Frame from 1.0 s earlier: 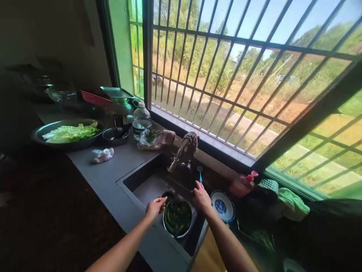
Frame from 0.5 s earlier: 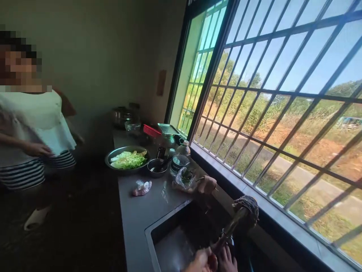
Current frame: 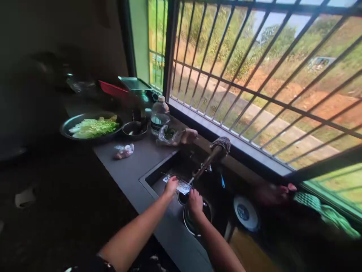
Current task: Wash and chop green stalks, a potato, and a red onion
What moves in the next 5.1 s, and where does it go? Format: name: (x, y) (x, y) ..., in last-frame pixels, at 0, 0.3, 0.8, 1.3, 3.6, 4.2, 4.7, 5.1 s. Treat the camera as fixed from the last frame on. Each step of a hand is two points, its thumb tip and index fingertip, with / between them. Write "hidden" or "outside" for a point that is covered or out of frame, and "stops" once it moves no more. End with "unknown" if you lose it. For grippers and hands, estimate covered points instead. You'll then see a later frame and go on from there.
steel cleaver: (181, 187) (184, 184) (188, 195) (194, 165) hidden outside outside outside
left hand: (177, 181)/(177, 179) (173, 187)/(174, 184) (173, 181)/(172, 182) (181, 191)/(180, 186) outside outside outside outside
right hand: (193, 199)/(191, 196) (196, 197)/(195, 195) (196, 207)/(197, 208) (197, 177)/(196, 176) unknown

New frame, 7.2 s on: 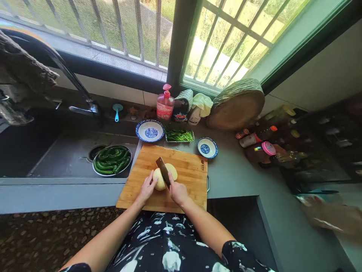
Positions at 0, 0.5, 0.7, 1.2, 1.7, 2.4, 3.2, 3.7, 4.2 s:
steel cleaver: (163, 172) (164, 171) (163, 173) (162, 174) (163, 173) (159, 170) (158, 171) (174, 172) (181, 170)
left hand: (157, 178)/(154, 170) (158, 178)/(157, 173) (159, 178)/(159, 173) (158, 178)/(158, 174) (159, 178)/(159, 174) (158, 179)/(158, 175) (156, 179)/(155, 173) (161, 178)/(158, 173) (168, 175)/(157, 171)
right hand: (171, 188)/(171, 172) (173, 189)/(172, 171) (172, 193)/(170, 173) (172, 193)/(169, 174) (173, 195)/(169, 174) (167, 196)/(164, 174) (166, 193)/(164, 176) (180, 189)/(182, 174) (186, 185)/(187, 171)

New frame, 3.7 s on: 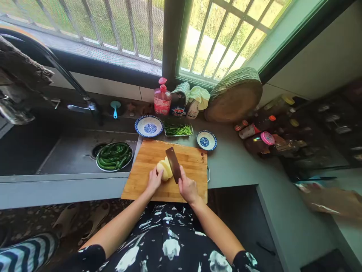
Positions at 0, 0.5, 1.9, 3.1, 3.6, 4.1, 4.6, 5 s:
steel cleaver: (174, 164) (180, 162) (180, 165) (185, 165) (178, 162) (176, 161) (176, 162) (174, 163)
peeled potato: (163, 170) (165, 170) (152, 170) (151, 166) stops
left hand: (162, 170)/(159, 167) (169, 167)/(158, 164) (162, 160)/(150, 152) (175, 174)/(177, 165) (174, 173)/(176, 167) stops
right hand: (181, 180)/(181, 166) (186, 176)/(187, 163) (187, 177)/(187, 165) (192, 178)/(192, 176) (188, 178)/(184, 165) (188, 178)/(181, 165) (187, 178)/(182, 164) (186, 180)/(180, 166)

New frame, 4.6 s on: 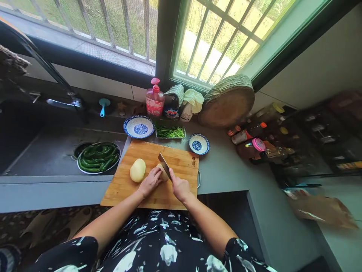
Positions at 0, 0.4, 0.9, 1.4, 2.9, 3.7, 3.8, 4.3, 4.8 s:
steel cleaver: (165, 166) (162, 168) (161, 166) (161, 169) (172, 178) (177, 173) (177, 173) (177, 172) (172, 170)
peeled potato piece: (162, 172) (160, 173) (160, 173) (159, 175) (166, 172) (171, 173) (170, 174) stops
left hand: (162, 179)/(163, 172) (162, 179)/(162, 172) (161, 179)/(162, 172) (161, 179)/(162, 172) (163, 166)/(168, 168) (163, 177)/(166, 168) stops
right hand: (175, 183)/(171, 169) (174, 186)/(169, 171) (173, 187)/(167, 171) (171, 186)/(166, 171) (181, 196)/(179, 194) (180, 192)/(179, 190) (180, 192)/(179, 189) (182, 189)/(181, 187) (178, 192)/(176, 176)

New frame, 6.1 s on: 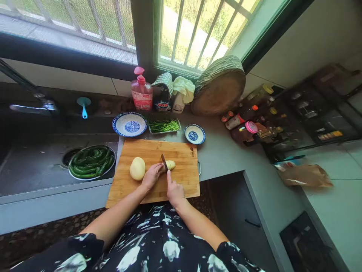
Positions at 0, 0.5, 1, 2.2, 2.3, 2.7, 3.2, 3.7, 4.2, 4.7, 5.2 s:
steel cleaver: (165, 163) (173, 165) (163, 168) (163, 165) (163, 165) (162, 165) (162, 165) (160, 166) (157, 164) stops
peeled potato: (137, 168) (137, 168) (137, 168) (158, 170) (158, 169) (158, 170) (159, 170) (158, 170) stops
left hand: (162, 170)/(164, 166) (163, 169)/(165, 163) (143, 172)/(133, 163) (158, 175)/(161, 169) (158, 175)/(162, 169) (157, 174)/(162, 168) (157, 175)/(161, 169) (155, 176)/(157, 170) stops
right hand: (173, 186)/(170, 171) (177, 183)/(178, 169) (172, 183)/(171, 169) (171, 184)/(170, 169) (171, 184)/(169, 169) (171, 185)/(168, 169) (170, 184)/(167, 168) (169, 186)/(167, 170) (166, 188)/(163, 169) stops

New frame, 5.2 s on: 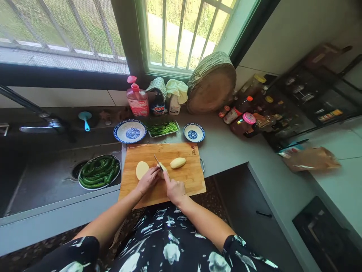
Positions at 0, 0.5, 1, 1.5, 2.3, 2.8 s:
steel cleaver: (159, 163) (165, 164) (167, 169) (192, 176) (172, 166) (168, 166)
left hand: (159, 176)/(161, 171) (157, 151)/(157, 148) (166, 167)/(169, 168) (159, 175)/(169, 169) (158, 179)/(162, 169) (158, 179)/(160, 170)
right hand: (170, 186)/(166, 170) (177, 181)/(172, 168) (174, 184)/(167, 173) (198, 192)/(199, 179) (182, 183)/(178, 170) (178, 185)/(173, 172)

